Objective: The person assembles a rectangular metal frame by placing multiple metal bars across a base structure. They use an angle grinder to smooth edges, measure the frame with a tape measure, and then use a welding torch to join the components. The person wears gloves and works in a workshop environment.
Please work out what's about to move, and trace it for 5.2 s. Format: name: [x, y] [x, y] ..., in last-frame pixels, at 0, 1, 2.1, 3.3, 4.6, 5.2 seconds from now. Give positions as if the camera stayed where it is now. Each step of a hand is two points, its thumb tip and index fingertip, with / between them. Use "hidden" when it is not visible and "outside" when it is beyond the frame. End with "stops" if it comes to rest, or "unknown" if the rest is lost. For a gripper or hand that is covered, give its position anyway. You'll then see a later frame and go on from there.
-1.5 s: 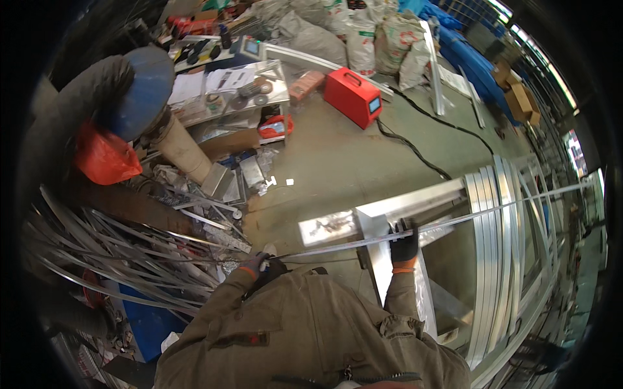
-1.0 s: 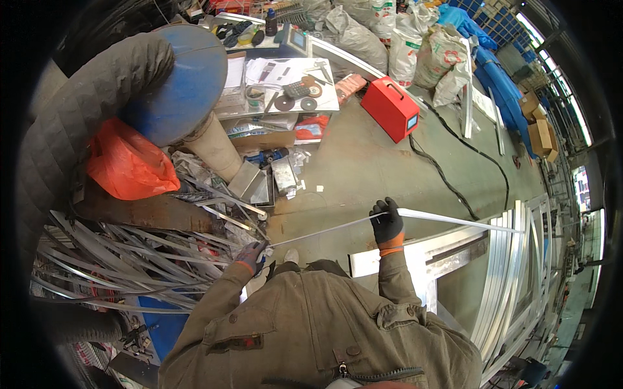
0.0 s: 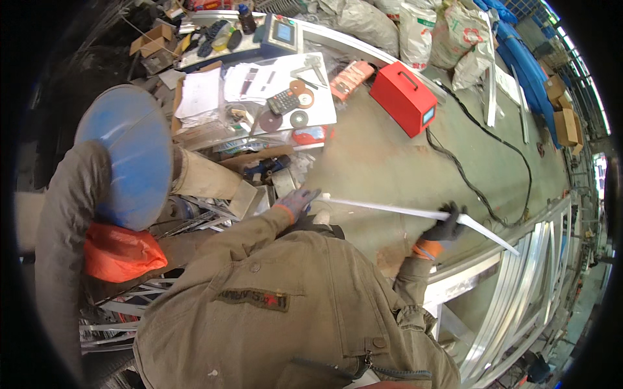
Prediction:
tape measure: [310, 199] [335, 125] [318, 117] [318, 117] hidden hidden
left hand: [306, 213]/[317, 191] [330, 136]/[339, 125] [281, 115]/[277, 115] [294, 95]/[292, 95] [393, 138]/[389, 138] [439, 216]/[437, 217]
right hand: [455, 212]/[461, 205] [374, 149]/[371, 146] [412, 172]/[411, 175] [413, 176]/[411, 180] [401, 236]/[395, 236] [355, 238]/[350, 240]

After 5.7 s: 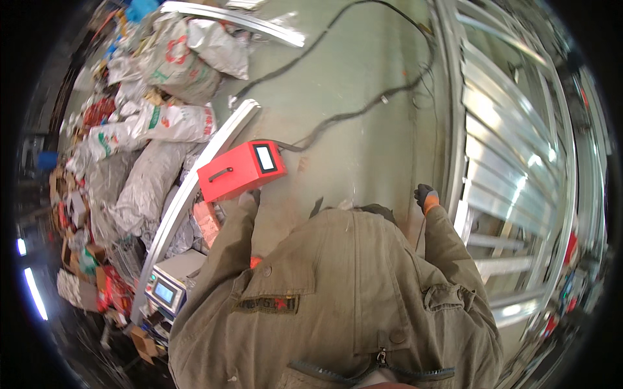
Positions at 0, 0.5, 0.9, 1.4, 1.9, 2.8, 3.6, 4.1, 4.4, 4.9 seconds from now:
silver welding torch with black cable: [232, 101] [232, 101] [232, 101] [232, 101] [232, 101] [233, 102] [239, 27] [250, 12] outside outside
left hand: [259, 189]/[259, 191] [290, 219]/[294, 222] [284, 175]/[289, 178] [287, 129]/[290, 134] [280, 109]/[281, 112] [260, 92]/[261, 92] [285, 115]/[289, 121] [251, 132]/[257, 136] [267, 69]/[281, 79] [240, 31]/[255, 33]
right hand: [417, 185]/[413, 188] [382, 143]/[384, 147] [388, 107]/[388, 106] [308, 87]/[315, 90] [252, 71]/[258, 71] [250, 97]/[249, 93] [268, 30]/[271, 28] [263, 29]/[266, 24] outside [336, 2]/[327, 3]

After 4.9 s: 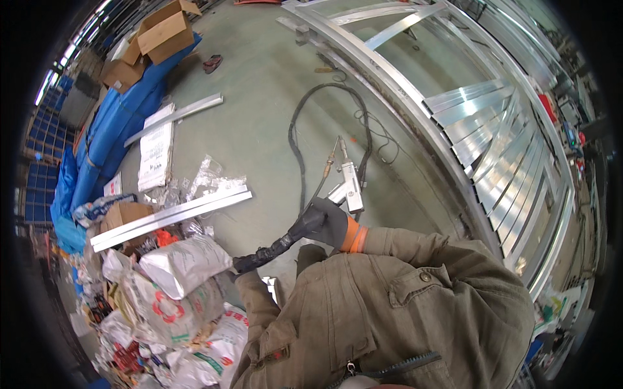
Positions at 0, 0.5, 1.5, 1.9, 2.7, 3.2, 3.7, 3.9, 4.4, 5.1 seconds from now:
silver welding torch with black cable: [349, 185] [303, 166] [344, 170] [336, 183] outside outside hidden hidden hidden [529, 355]
left hand: [218, 270]/[228, 253] [143, 231]/[151, 208] [89, 172]/[87, 166] [54, 120]/[53, 118] [353, 211]/[349, 211] [419, 222]/[418, 226] [454, 288]/[445, 289] [472, 307]/[463, 304] [517, 288]/[512, 281] [517, 290]/[512, 272]
right hand: [315, 203]/[305, 210] [278, 174]/[261, 183] [323, 179]/[302, 179] [328, 180]/[301, 179] outside/[413, 384] outside outside unknown

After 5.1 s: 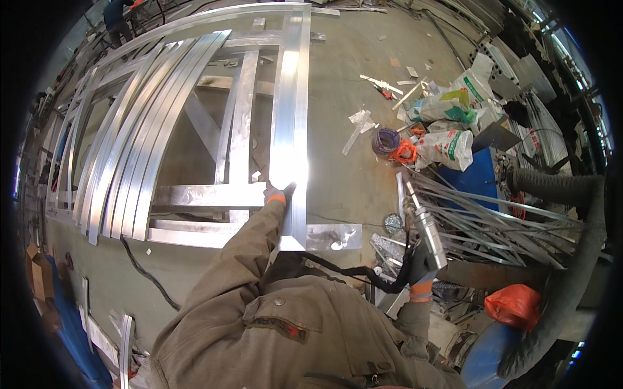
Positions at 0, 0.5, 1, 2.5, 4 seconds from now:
silver welding torch with black cable: [428, 236] [401, 223] [396, 204] [345, 187] [292, 212]
left hand: [296, 187]/[266, 180] [298, 188]/[272, 188] [292, 188]/[273, 189] [298, 185]/[276, 186] [303, 189]/[281, 187]
right hand: [420, 248]/[412, 253] [395, 235]/[390, 240] [388, 216]/[385, 217] [348, 200]/[344, 191] [298, 220]/[301, 217]

